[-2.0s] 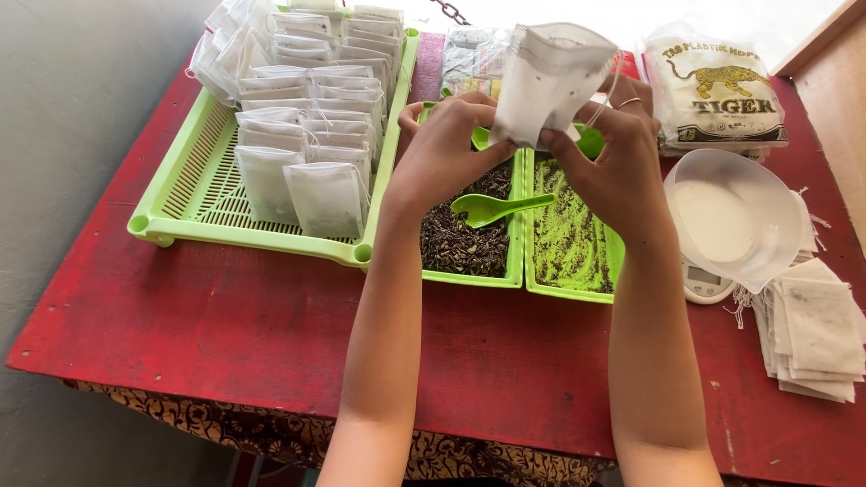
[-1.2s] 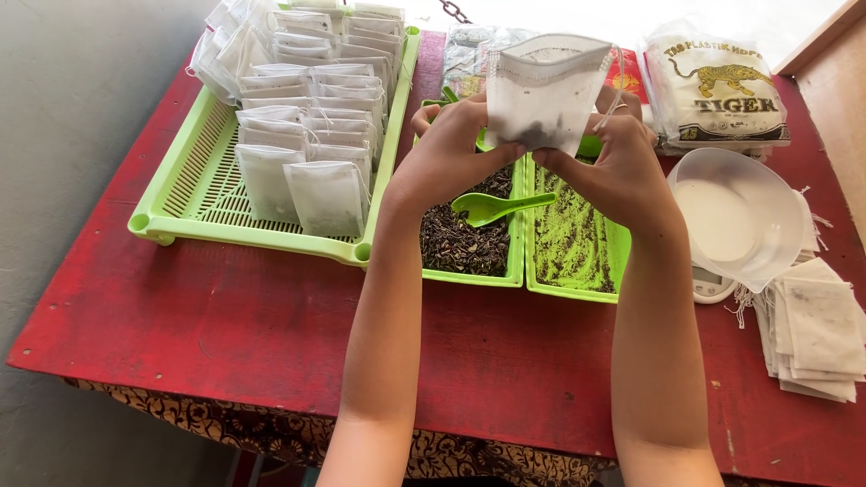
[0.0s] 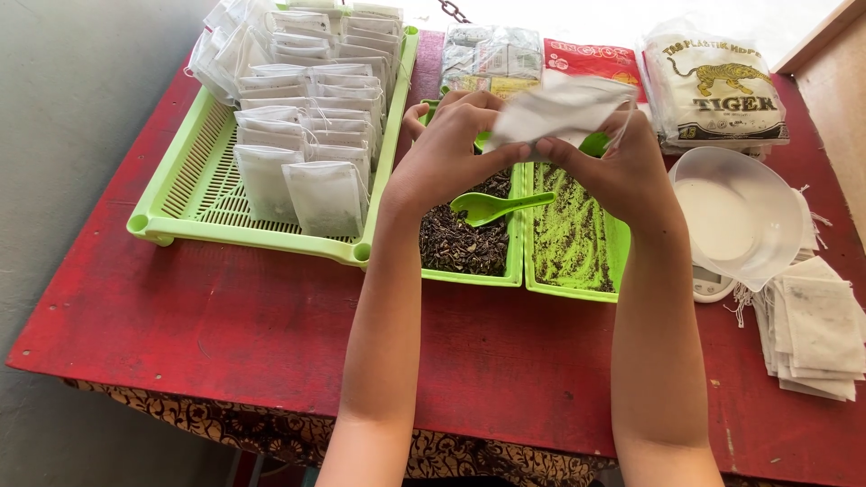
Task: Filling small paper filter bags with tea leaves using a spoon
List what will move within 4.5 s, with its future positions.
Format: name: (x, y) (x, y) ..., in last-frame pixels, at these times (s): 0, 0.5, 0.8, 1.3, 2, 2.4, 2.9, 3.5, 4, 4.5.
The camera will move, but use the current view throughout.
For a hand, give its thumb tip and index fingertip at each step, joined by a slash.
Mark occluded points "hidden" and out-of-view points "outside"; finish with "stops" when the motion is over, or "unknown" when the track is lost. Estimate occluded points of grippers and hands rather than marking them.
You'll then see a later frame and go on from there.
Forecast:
white paper filter bag: (559, 112) (552, 119) (542, 127) (536, 157) (534, 146) (501, 130) (521, 149) (517, 163) (513, 165) (514, 154)
left hand: (536, 149)/(523, 149) (535, 141)/(522, 144) (540, 165)/(525, 131) (543, 155)/(534, 129) (538, 132)/(506, 130) (491, 114)/(487, 105) (527, 141)/(515, 120) (520, 129)/(509, 135) (516, 132)/(510, 135) (537, 154)/(513, 119)
right hand: (537, 143)/(540, 121) (545, 135)/(543, 124) (558, 119)/(564, 105) (545, 135)/(560, 133) (544, 121)/(549, 111) (600, 138)/(566, 100) (545, 131)/(551, 127) (541, 137)/(552, 135) (534, 144)/(549, 142) (550, 132)/(555, 126)

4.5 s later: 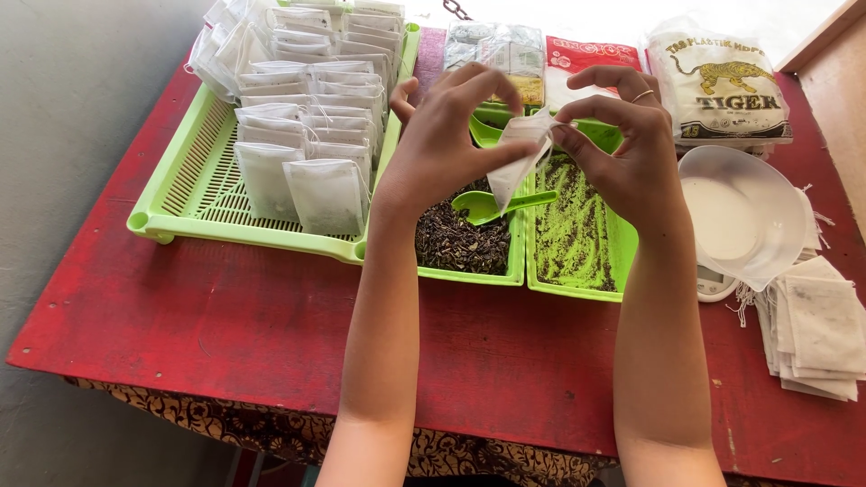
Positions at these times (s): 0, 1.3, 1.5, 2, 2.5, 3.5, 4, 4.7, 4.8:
white paper filter bag: (517, 152) (502, 131) (502, 130) (496, 127) (496, 129) (465, 152) (486, 146) (462, 131) (460, 130)
green plastic spoon: (494, 206) (489, 189) (486, 187) (478, 164) (498, 189) (565, 127) (548, 112) (553, 136) (530, 153)
left hand: (540, 152)/(516, 116) (474, 153)/(475, 141) (472, 150)/(473, 142) (465, 152)/(471, 134) (467, 149)/(470, 138) (423, 178)/(432, 181) (480, 178)/(454, 185) (456, 159)/(441, 167) (455, 157)/(440, 164)
right hand: (554, 129)/(558, 123) (513, 170)/(533, 163) (501, 168)/(532, 170) (493, 170)/(536, 162) (517, 169)/(525, 167) (637, 96)/(638, 102) (602, 91)/(610, 104) (599, 106)/(614, 105) (565, 126)/(580, 133)

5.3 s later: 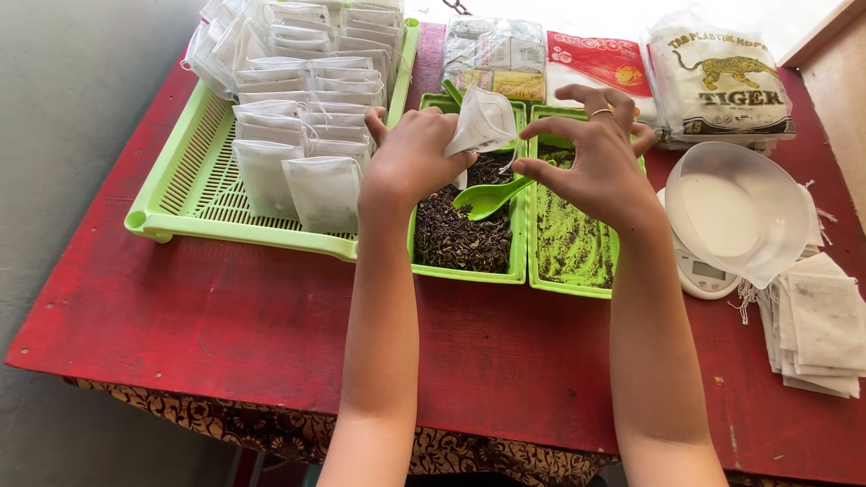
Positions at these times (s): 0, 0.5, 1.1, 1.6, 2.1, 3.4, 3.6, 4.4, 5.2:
white paper filter bag: (480, 126) (523, 129) (528, 116) (528, 92) (567, 90) (551, 81) (565, 73) (561, 113) (558, 109)
left hand: (473, 152)/(457, 151) (509, 183)/(479, 115) (512, 160)/(507, 143) (517, 150)/(488, 148) (511, 133)/(507, 127) (531, 146)/(505, 130) (526, 133)/(517, 136) (531, 152)/(520, 147) (538, 142)/(525, 150)
right hand: (510, 174)/(521, 144) (552, 115)/(555, 117) (577, 100)/(580, 97) (551, 122)/(555, 112) (548, 127)/(551, 100) (536, 136)/(535, 129) (538, 133)/(536, 121) (539, 134)/(551, 95) (544, 133)/(542, 127)

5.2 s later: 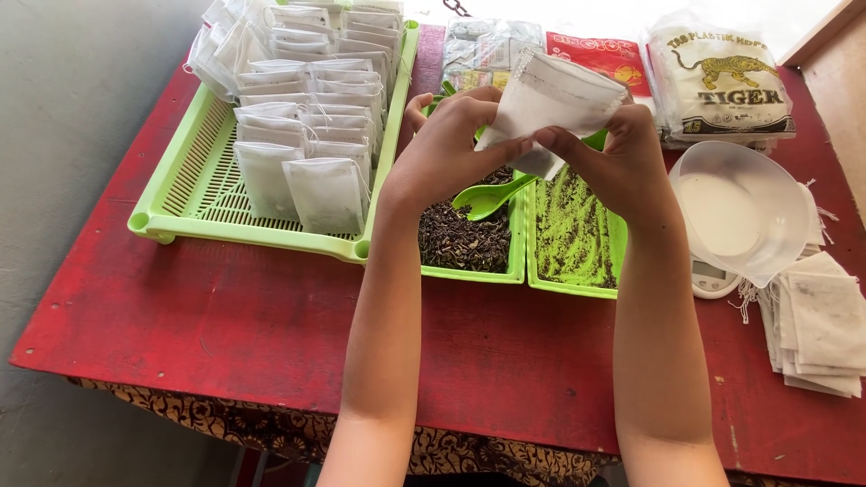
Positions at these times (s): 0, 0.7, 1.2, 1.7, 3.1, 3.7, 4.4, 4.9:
white paper filter bag: (552, 108) (543, 107) (547, 88) (545, 106) (505, 164) (521, 160) (510, 158) (510, 167)
left hand: (533, 141)/(520, 149) (528, 160)/(517, 154) (537, 141)/(504, 158) (528, 140)/(520, 131) (501, 140)/(502, 141) (520, 134)/(509, 139) (504, 130)/(500, 131) (506, 136)/(506, 145)
right hand: (539, 132)/(537, 126) (543, 128)/(540, 120) (549, 118)/(539, 119) (545, 127)/(541, 104) (526, 162)/(528, 140) (517, 146)/(536, 146) (526, 143)/(537, 140) (520, 152)/(523, 135)

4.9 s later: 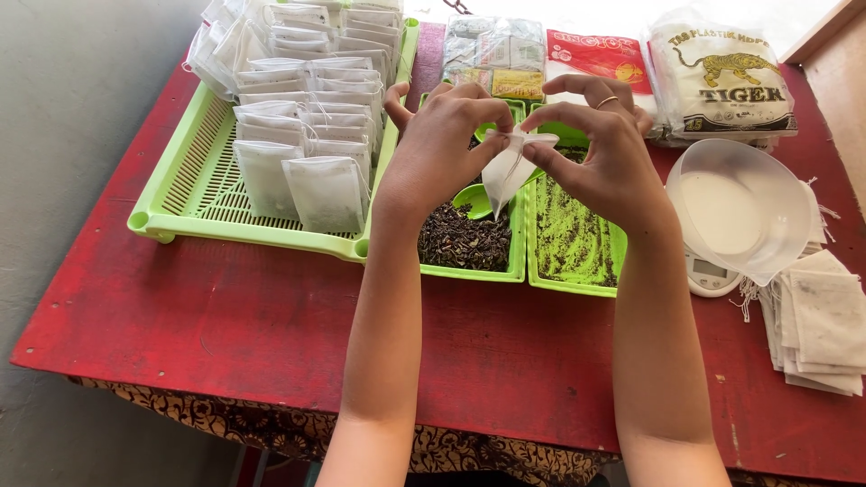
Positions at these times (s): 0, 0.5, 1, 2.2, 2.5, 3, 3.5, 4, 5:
white paper filter bag: (511, 165) (499, 160) (500, 136) (494, 133) (494, 133) (483, 137) (466, 157) (492, 144) (489, 122)
green plastic spoon: (480, 199) (480, 199) (480, 199) (474, 174) (487, 191) (525, 169) (566, 132) (552, 98) (481, 208)
left hand: (507, 134)/(507, 143) (556, 180)/(534, 135) (480, 163)/(482, 161) (471, 151)/(468, 146) (462, 151)/(468, 146) (448, 157)/(451, 161) (428, 181)/(438, 188) (496, 178)/(459, 181) (481, 158)/(463, 151)
right hand: (521, 150)/(525, 133) (522, 145)/(527, 135) (540, 127)/(540, 113) (502, 170)/(525, 159) (495, 181)/(521, 179) (552, 129)/(568, 143) (641, 75)/(638, 95) (614, 92)/(618, 93) (513, 157)/(527, 152)

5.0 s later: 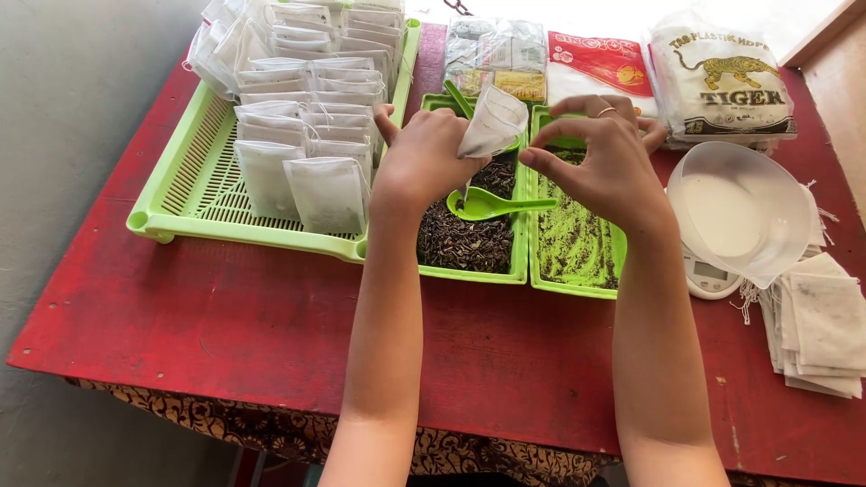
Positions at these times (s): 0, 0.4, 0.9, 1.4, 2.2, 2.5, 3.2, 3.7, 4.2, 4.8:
white paper filter bag: (491, 124) (519, 120) (533, 121) (550, 84) (553, 72) (539, 86) (533, 132) (521, 139) (519, 135) (536, 138)
left hand: (483, 160)/(466, 153) (535, 183)/(493, 132) (520, 170)/(490, 164) (535, 139)/(507, 138) (516, 135)/(502, 139) (533, 161)/(511, 136) (521, 130)/(517, 113) (509, 117)/(509, 119) (509, 114)/(507, 118) (518, 120)/(516, 109)
right hand: (517, 159)/(530, 154) (551, 114)/(554, 109) (585, 94)/(590, 95) (537, 144)/(543, 130) (528, 141)/(535, 135) (528, 141)/(530, 136) (552, 129)/(548, 110) (549, 130)/(549, 121) (547, 120)/(545, 113) (570, 115)/(576, 107)

